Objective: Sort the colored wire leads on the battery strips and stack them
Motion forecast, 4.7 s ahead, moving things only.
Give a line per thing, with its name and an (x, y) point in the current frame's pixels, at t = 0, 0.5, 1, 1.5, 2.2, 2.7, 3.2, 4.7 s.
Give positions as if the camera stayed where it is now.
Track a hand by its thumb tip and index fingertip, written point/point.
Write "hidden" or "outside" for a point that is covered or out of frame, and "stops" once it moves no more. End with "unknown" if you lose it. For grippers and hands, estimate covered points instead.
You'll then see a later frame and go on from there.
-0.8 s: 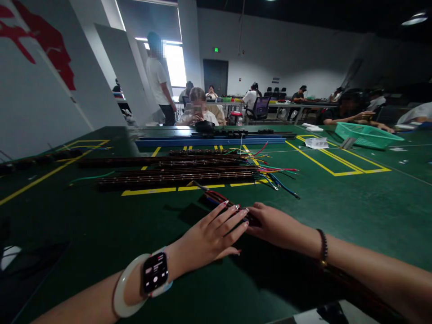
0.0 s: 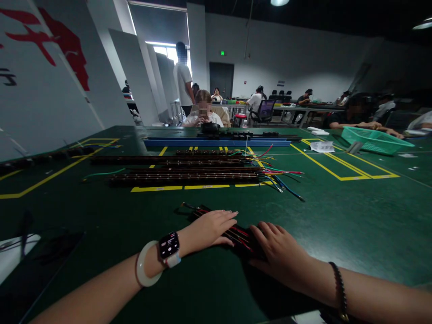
battery strip bundle with colored wires: (283, 268) (282, 264) (276, 258) (225, 228) (182, 206) (181, 208) (177, 208) (167, 202)
left hand: (232, 246)/(237, 224) (232, 247)/(236, 225) (219, 239)/(224, 218) (178, 219)/(185, 202) (134, 208)/(138, 195) (141, 207)/(146, 193) (215, 226)/(220, 203) (214, 234)/(214, 231)
right hand: (251, 259)/(250, 232) (299, 295)/(309, 273) (285, 268)/(295, 256) (233, 246)/(246, 225) (181, 218)/(192, 203) (204, 197)/(213, 192) (247, 211)/(252, 214) (223, 219)/(229, 220)

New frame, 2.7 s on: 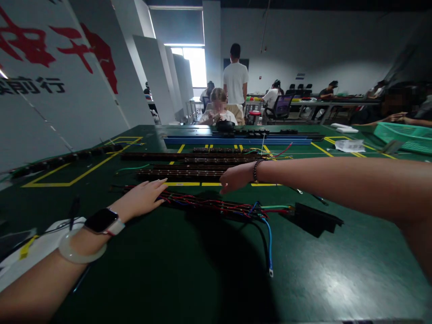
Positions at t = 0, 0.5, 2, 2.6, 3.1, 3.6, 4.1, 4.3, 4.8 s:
battery strip bundle with colored wires: (199, 203) (197, 203) (185, 199) (183, 196) (180, 194) stops
left hand: (164, 200)/(168, 188) (232, 224)/(237, 201) (232, 231)/(232, 228) (246, 214)/(250, 221) (243, 210)/(248, 212) (236, 209)/(240, 220) (237, 208)/(241, 216) (238, 208)/(242, 213) (235, 206)/(241, 213)
right hand: (222, 195)/(230, 189) (266, 211)/(269, 215) (241, 217)/(246, 218) (244, 226)/(242, 221) (244, 218)/(242, 219) (251, 198)/(247, 198) (244, 200)/(246, 196) (239, 230)/(242, 212) (248, 220)/(238, 220)

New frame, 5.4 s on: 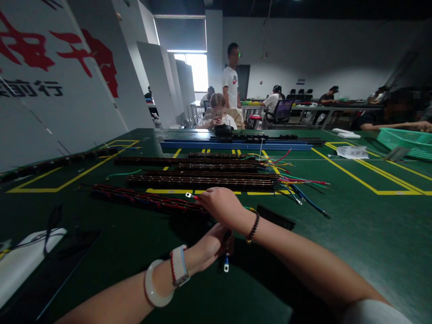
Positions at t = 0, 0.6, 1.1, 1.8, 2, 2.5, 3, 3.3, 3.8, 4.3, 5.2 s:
left hand: (232, 223)/(232, 230) (235, 225)/(233, 234) (235, 222)/(232, 238) (230, 227)/(221, 245) (226, 231)/(215, 244) (229, 226)/(221, 239) (231, 234)/(231, 236) (236, 228)/(231, 237) (239, 217)/(241, 225) (240, 217)/(239, 224) (235, 216)/(237, 226)
right hand: (198, 202)/(204, 204) (234, 216)/(229, 206) (237, 208)/(246, 210) (237, 208)/(246, 211) (237, 207)/(246, 209) (238, 195)/(238, 198) (229, 223)/(225, 222) (244, 226)/(244, 211) (242, 224)/(245, 226) (238, 233)/(238, 232) (248, 206)/(249, 208)

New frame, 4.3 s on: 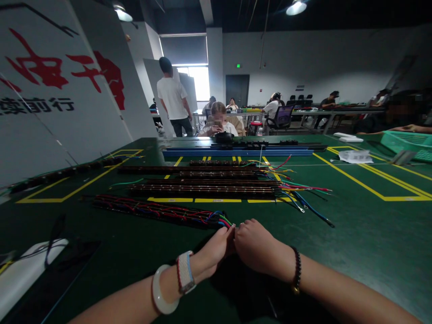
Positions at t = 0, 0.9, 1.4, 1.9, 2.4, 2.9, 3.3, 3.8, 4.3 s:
battery strip bundle with colored wires: (165, 212) (163, 212) (162, 211) (162, 206) (160, 207) (153, 211) (157, 210) stops
right hand: (238, 244)/(239, 243) (248, 215)/(250, 217) (244, 205)/(243, 204) (235, 249)/(233, 233) (250, 227)/(241, 219) (194, 206)/(201, 209) (185, 213)/(188, 214) (234, 228)/(240, 229) (232, 277)/(229, 256)

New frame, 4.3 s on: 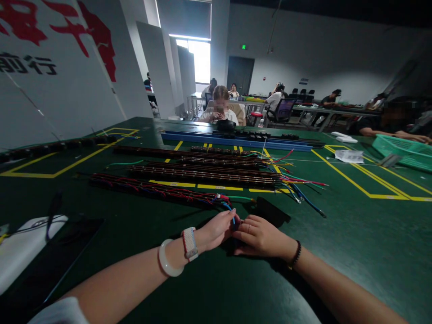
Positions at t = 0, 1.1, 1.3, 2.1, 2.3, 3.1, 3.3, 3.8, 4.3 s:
battery strip bundle with colored wires: (163, 192) (164, 194) (164, 194) (165, 192) (164, 192) (202, 188) (202, 188) (203, 189) (206, 190)
left hand: (237, 210)/(238, 219) (233, 222)/(224, 233) (230, 225)/(225, 235) (232, 228)/(226, 236) (234, 227)/(228, 238) (210, 203)/(214, 182) (208, 196)/(211, 174) (208, 195)/(212, 173) (211, 194)/(216, 173)
right hand: (235, 255)/(233, 237) (244, 216)/(238, 213) (238, 187)/(231, 188) (223, 213)/(222, 198) (224, 211)/(226, 198) (277, 194)/(269, 179) (273, 157)/(271, 153) (237, 154)/(241, 151) (234, 154)/(239, 154)

